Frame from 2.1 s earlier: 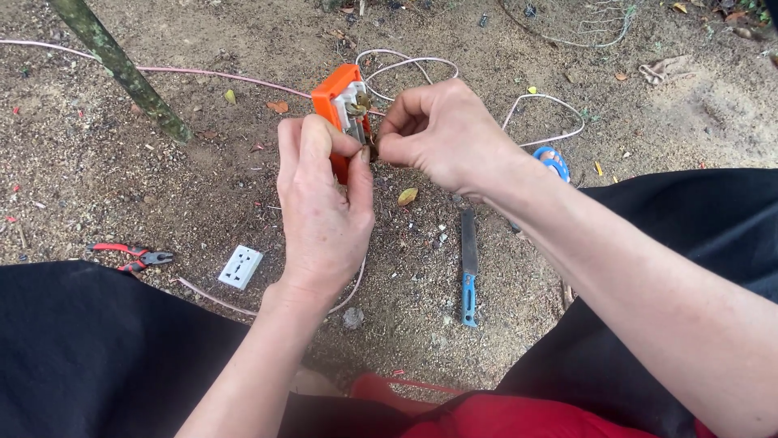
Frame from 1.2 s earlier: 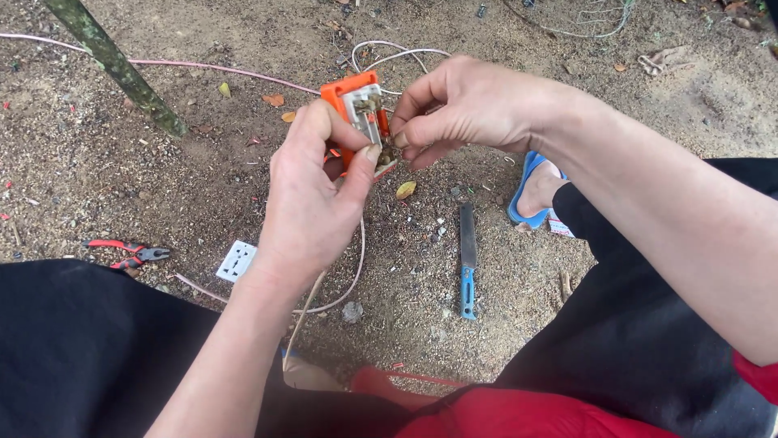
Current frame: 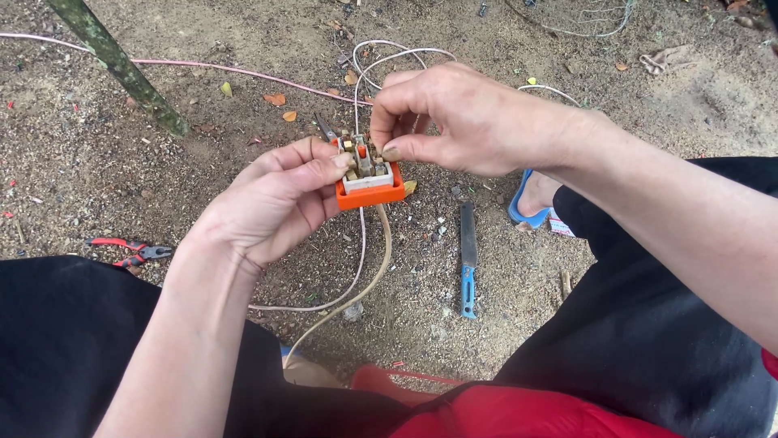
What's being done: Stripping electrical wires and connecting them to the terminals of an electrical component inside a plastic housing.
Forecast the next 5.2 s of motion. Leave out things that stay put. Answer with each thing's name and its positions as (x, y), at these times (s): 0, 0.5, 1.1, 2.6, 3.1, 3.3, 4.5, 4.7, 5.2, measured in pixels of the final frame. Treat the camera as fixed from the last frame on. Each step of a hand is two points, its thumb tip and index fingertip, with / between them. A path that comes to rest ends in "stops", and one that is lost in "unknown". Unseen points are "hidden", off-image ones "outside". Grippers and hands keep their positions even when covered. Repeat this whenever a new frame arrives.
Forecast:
orange socket housing with white terminal block: (366, 170) (364, 176) (364, 189) (339, 116) (340, 116) (342, 120) (362, 137) (366, 135) (370, 137)
beige electrical cable: (377, 279) (376, 278) (380, 283) (332, 246) (331, 243) (330, 243) (362, 261) (362, 259) (369, 254)
left hand: (344, 162)/(332, 160) (340, 165)/(331, 162) (342, 173)/(341, 169) (336, 124)/(319, 124) (348, 135)/(329, 128) (349, 138)/(335, 131) (342, 140)/(333, 137) (341, 139)/(340, 136) (338, 132)/(340, 131)
right hand: (383, 155)/(390, 153) (380, 161)/(376, 155) (377, 173)/(373, 168) (375, 117)/(368, 114) (368, 119)/(370, 117) (370, 123)/(374, 129) (372, 114)/(362, 131) (367, 133)/(366, 134) (363, 122)/(363, 137)

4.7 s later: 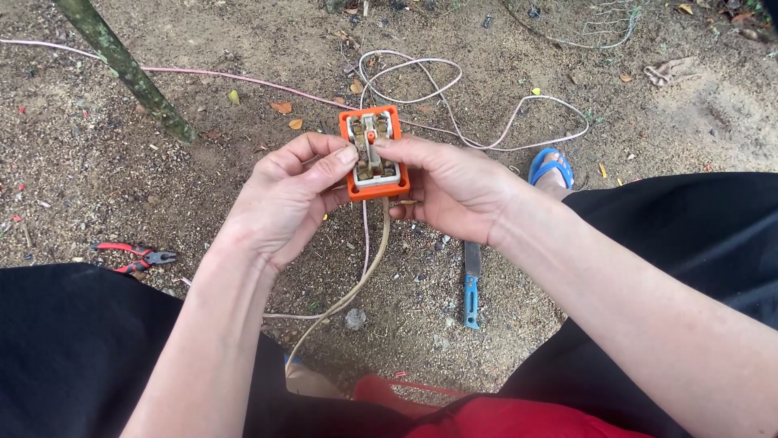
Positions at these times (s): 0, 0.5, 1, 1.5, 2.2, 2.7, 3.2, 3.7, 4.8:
orange socket housing with white terminal block: (374, 152) (377, 153) (387, 150) (391, 153) (389, 144) (390, 146) (393, 155) (389, 156) (380, 150)
beige electrical cable: (368, 275) (375, 270) (357, 273) (351, 268) (330, 260) (325, 267) (337, 262) (341, 264) hidden
left hand: (350, 156)/(348, 153) (346, 149)/(349, 147) (355, 146)/(362, 148) (356, 154)/(370, 142) (362, 150)/(360, 146) (360, 160)/(363, 161) (372, 164)/(365, 162) (370, 167)/(364, 166) (361, 161)/(362, 164)
right hand: (375, 150)/(373, 150) (371, 140)/(370, 153) (374, 146)/(373, 160) (382, 147)/(383, 156) (386, 144)/(375, 144) (387, 146)/(377, 146) (389, 158)/(382, 152) (386, 159)/(384, 146) (373, 153)/(411, 127)

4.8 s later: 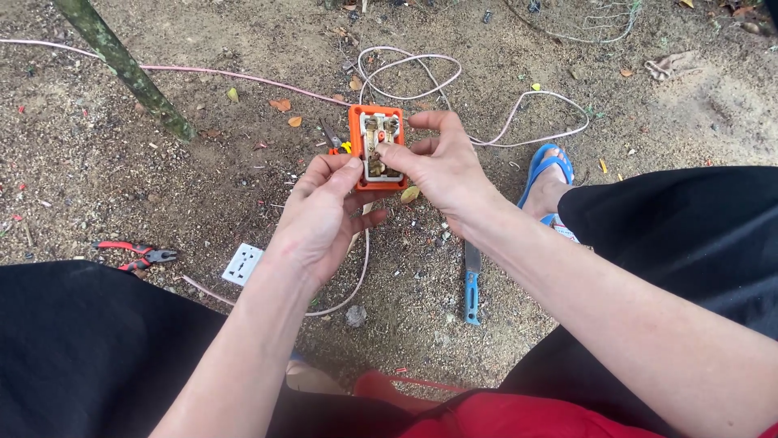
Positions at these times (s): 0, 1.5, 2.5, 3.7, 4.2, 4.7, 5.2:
orange socket housing with white terminal block: (378, 147) (375, 146) (359, 148) (364, 149) stops
left hand: (360, 159)/(360, 162) (351, 170)/(362, 155) (379, 149)/(365, 161) (363, 154)/(350, 158) stops
right hand: (371, 150)/(410, 124) (387, 150)/(383, 150) (394, 147)/(389, 150) (379, 153)/(382, 154) (377, 161)/(382, 158) (379, 166)/(381, 157) (382, 167)/(382, 165)

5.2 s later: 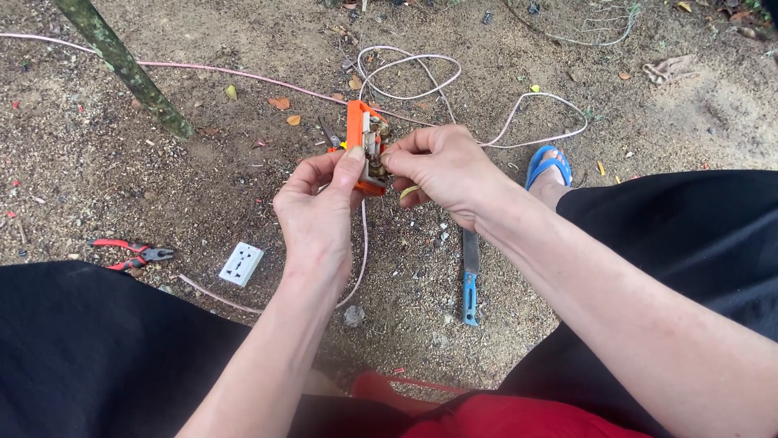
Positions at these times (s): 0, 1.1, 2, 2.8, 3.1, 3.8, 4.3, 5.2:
orange socket housing with white terminal block: (366, 147) (383, 140) (376, 136) (315, 154) (282, 175) (249, 198) (338, 154) (390, 127)
beige electrical cable: hidden (342, 166) (283, 247) (266, 290) hidden hidden hidden hidden
left hand: (363, 150)/(354, 153) (379, 146)/(361, 147) (366, 157)/(364, 152) (310, 170)/(299, 170) (281, 189)/(271, 196) (250, 213)/(240, 218) (323, 162)/(323, 165) (374, 144)/(379, 136)
right hand: (382, 166)/(382, 164) (395, 161)/(397, 160) (386, 163)/(385, 160) (333, 178)/(332, 175) (303, 194)/(305, 195) (282, 213)/(284, 213) (353, 170)/(353, 171) (407, 146)/(401, 145)

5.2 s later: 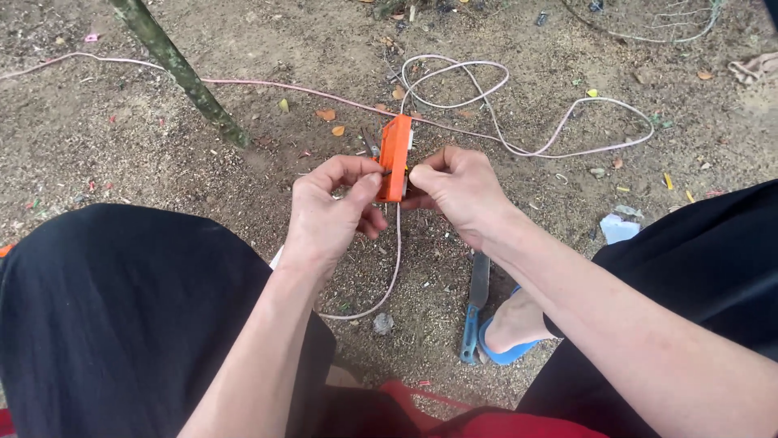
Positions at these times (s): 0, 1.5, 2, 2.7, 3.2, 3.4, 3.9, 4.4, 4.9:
orange socket housing with white terminal block: (395, 158) (384, 141) (372, 142) (380, 146) (380, 153) (379, 154) (386, 154) (377, 146) (365, 151)
beige electrical cable: hidden (351, 178) (344, 187) (349, 196) (356, 197) (357, 197) (365, 195) (364, 190) hidden
left hand: (377, 175)/(383, 167) (369, 160)/(370, 149) (362, 159)/(365, 153) (362, 167)/(365, 157) (372, 175)/(367, 166) (374, 174)/(368, 169) (386, 180)/(375, 172) (382, 171)/(368, 160) (369, 166)/(366, 164)
right hand: (412, 176)/(409, 173) (412, 166)/(409, 164) (399, 174)/(398, 172) (394, 171)/(397, 170) (404, 162)/(398, 167) (406, 157)/(398, 162) (406, 162)/(403, 161) (402, 152)/(391, 152) (388, 180)/(373, 173)

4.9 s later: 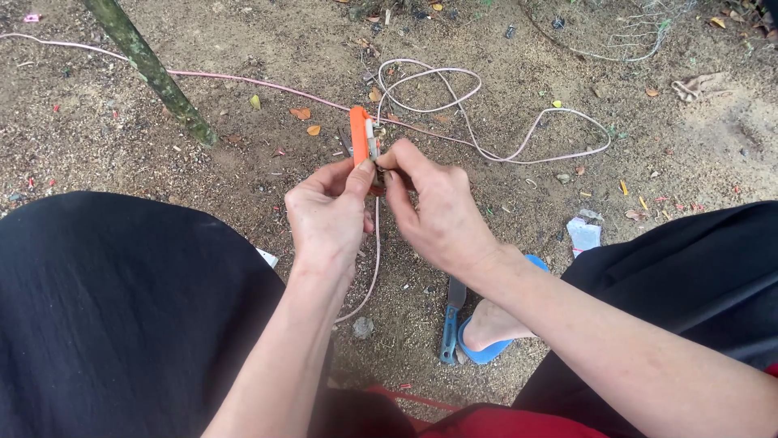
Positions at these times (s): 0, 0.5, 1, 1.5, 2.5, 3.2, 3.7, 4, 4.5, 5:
orange socket housing with white terminal block: (365, 147) (359, 173) (366, 176) (356, 159) (356, 149) (359, 156) (358, 155) (359, 156) (357, 154) (360, 162)
left hand: (369, 163)/(364, 161) (358, 179)/(357, 184) (362, 183)/(362, 189) (347, 166)/(347, 174) (358, 171)/(352, 163) (358, 174)/(352, 167) (354, 173)/(351, 166) (354, 175)/(351, 168) (356, 171)/(350, 166) (357, 179)/(355, 172)
right hand: (393, 177)/(378, 170) (408, 199)/(372, 187) (415, 197)/(372, 188) (392, 164)/(383, 151) (374, 174)/(372, 166) (381, 171)/(377, 176) (373, 175)/(376, 172) (378, 173)/(371, 175) (373, 176)/(375, 173) (373, 180)/(375, 177)

